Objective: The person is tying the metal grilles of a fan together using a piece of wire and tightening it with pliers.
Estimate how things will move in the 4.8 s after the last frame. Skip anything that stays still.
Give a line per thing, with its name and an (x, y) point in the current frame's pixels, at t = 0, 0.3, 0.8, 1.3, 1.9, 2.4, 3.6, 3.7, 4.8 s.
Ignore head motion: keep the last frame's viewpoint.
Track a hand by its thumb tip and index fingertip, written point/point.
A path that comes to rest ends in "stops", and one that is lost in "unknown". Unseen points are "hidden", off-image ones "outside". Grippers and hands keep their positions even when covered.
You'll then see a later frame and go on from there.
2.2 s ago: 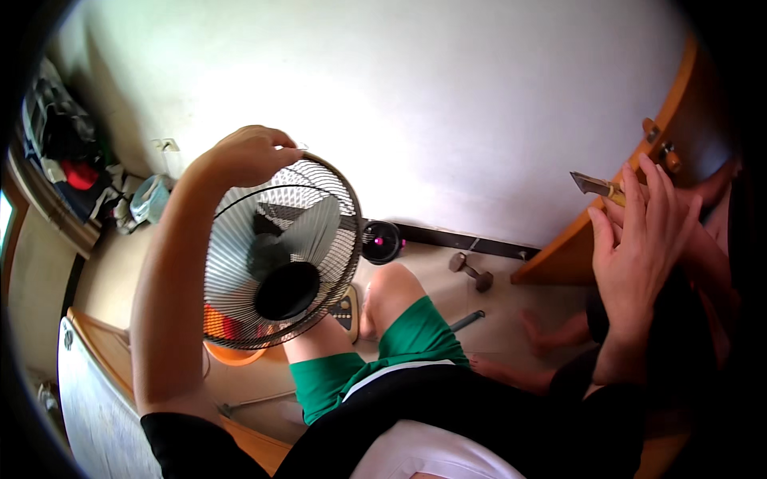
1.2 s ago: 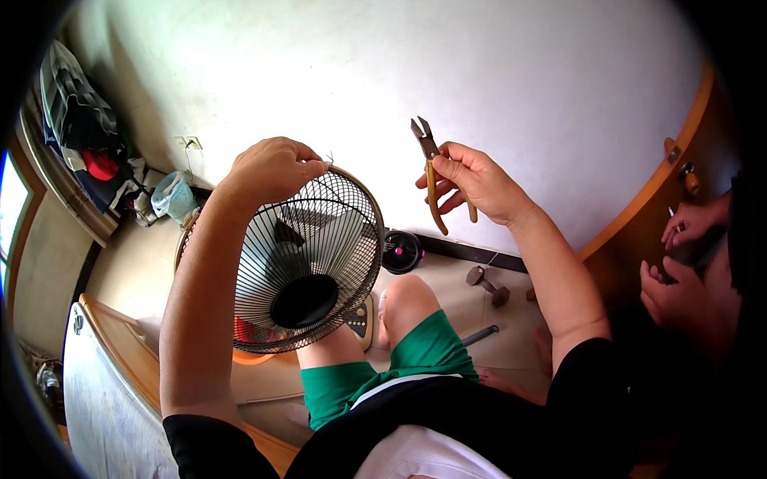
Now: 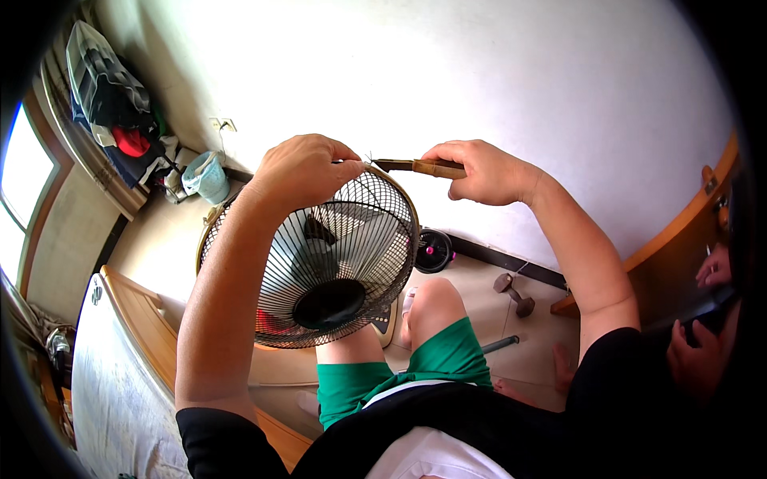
yellow-handled pliers: (415, 166) (414, 166) (413, 169) (411, 166) (406, 153) (411, 158) (419, 150) (421, 152) (411, 153)
right hand: (456, 194)/(428, 167) (455, 196)/(424, 168) (454, 199)/(422, 167) (436, 192)/(424, 167) (415, 159)/(449, 165) (421, 161)/(441, 171) (442, 139)/(407, 128) (444, 142)/(410, 130) (431, 145)/(401, 130)

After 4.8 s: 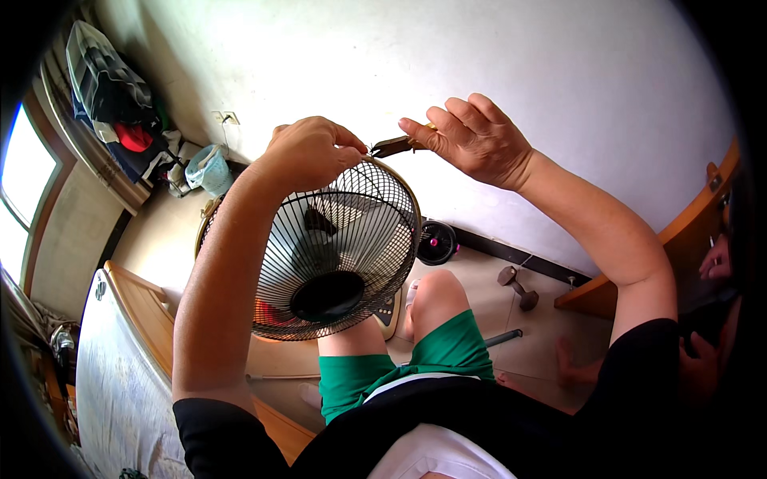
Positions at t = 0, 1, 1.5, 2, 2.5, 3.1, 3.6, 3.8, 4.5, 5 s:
right hand: (433, 135)/(401, 119) (441, 175)/(421, 148) (435, 167)/(438, 158) (435, 180)/(413, 149) (433, 182)/(408, 152) (428, 176)/(422, 164) (415, 137)/(438, 153) (411, 129)/(436, 150) (428, 178)/(423, 157) (420, 137)/(412, 122)

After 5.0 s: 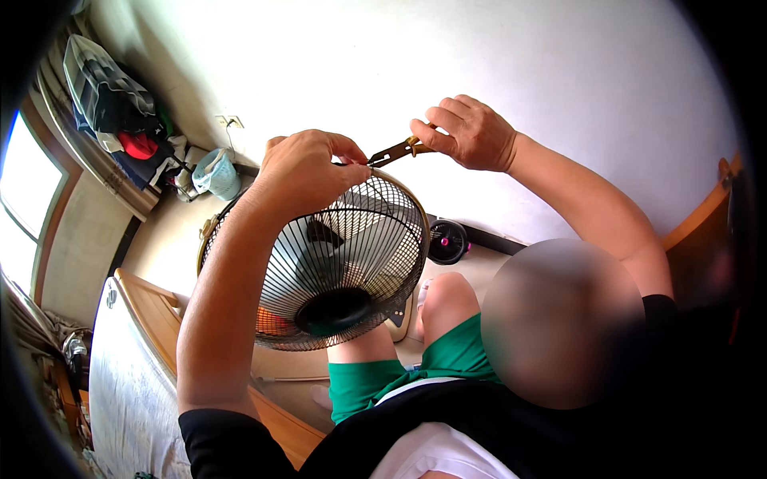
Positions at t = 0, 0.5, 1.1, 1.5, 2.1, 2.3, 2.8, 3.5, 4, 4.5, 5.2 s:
yellow-handled pliers: (410, 146) (406, 139) (433, 158) (419, 163) (412, 144) (409, 143) (412, 152) (409, 137) (391, 125) (393, 128) (433, 126)
right hand: (424, 140)/(414, 126) (421, 128)/(408, 117) (442, 174)/(447, 186) (438, 167)/(437, 199) (432, 143)/(451, 161) (431, 141)/(455, 157) (441, 161)/(460, 156) (432, 124)/(428, 117) (399, 106)/(400, 95) (404, 104)/(402, 94) (459, 146)/(462, 144)

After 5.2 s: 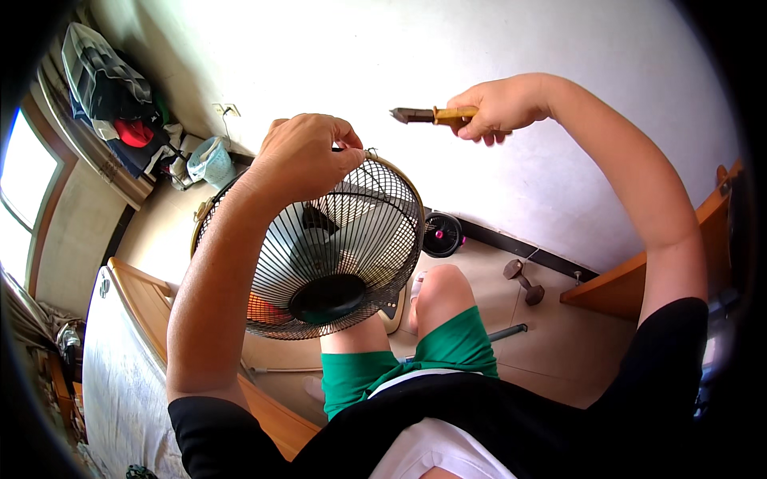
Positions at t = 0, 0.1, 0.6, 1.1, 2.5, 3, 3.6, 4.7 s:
yellow-handled pliers: (435, 116) (433, 125) (421, 146) (416, 141) (410, 140) (415, 133) (394, 142) (453, 218)
left hand: (358, 156)/(349, 152) (358, 156)/(349, 151) (363, 157)/(354, 152) (364, 157)/(353, 152) (359, 157)/(354, 151) (363, 159)/(353, 154) (351, 167)/(343, 160) (286, 136)/(272, 103)
right hand: (460, 137)/(464, 135) (459, 144)/(468, 147) (449, 165)/(467, 172) (440, 151)/(464, 164) (445, 147)/(473, 143) (437, 122)/(439, 113) (394, 120)/(403, 115) (427, 230)/(425, 227)

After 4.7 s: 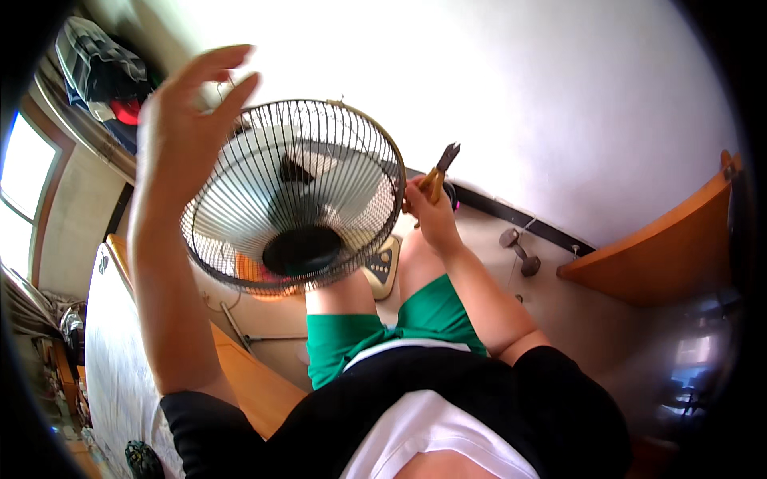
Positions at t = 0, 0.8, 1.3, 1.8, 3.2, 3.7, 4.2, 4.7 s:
yellow-handled pliers: (436, 175) (427, 184) (429, 182) (428, 183) hidden hidden (497, 338) hidden
electric fan with black wire grilles: (294, 198) (295, 197) (299, 195) (296, 194) (279, 194) (291, 197) (285, 196) (251, 208)
left hand: (249, 87)/(238, 60) (232, 291)/(253, 265) (267, 292)/(247, 266) (267, 290)/(245, 267) (179, 200)/(151, 174) (229, 215)/(177, 184) (245, 212)/(189, 174) (246, 208)/(193, 170)
right hand: (409, 187)/(408, 184) (414, 186)/(406, 185) (417, 183)/(410, 182) (416, 185)/(409, 182) (483, 313)/(478, 328) (534, 316)/(531, 325) (456, 115)/(452, 111) (195, 142)/(200, 134)

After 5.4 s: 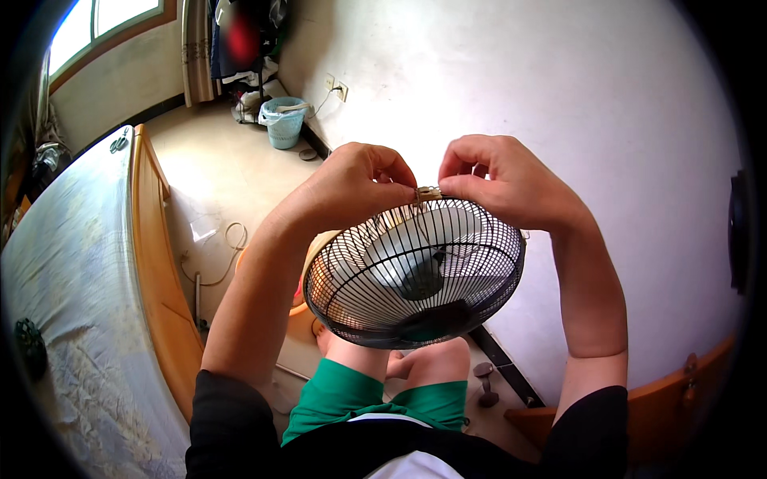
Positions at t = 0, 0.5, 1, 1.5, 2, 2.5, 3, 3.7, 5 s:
short piece of tie wire: (424, 192) (414, 191) (416, 190) (407, 194) (409, 188) (406, 187) (401, 186) (408, 185) (409, 181)
left hand: (411, 198)/(406, 191) (407, 196)/(398, 186) (403, 190)/(394, 183) (394, 194)/(396, 193) (399, 189)/(394, 188) (403, 185)/(402, 192) (405, 185)/(402, 193) (413, 181)/(411, 192) (408, 179)/(407, 189)
right hand: (449, 189)/(450, 190) (431, 188)/(427, 191) (418, 191)/(421, 187) (421, 193)/(420, 191) (423, 193)/(421, 188) (421, 186)/(419, 188) (420, 189)/(423, 189) (418, 184)/(425, 183) (417, 180)/(419, 185)

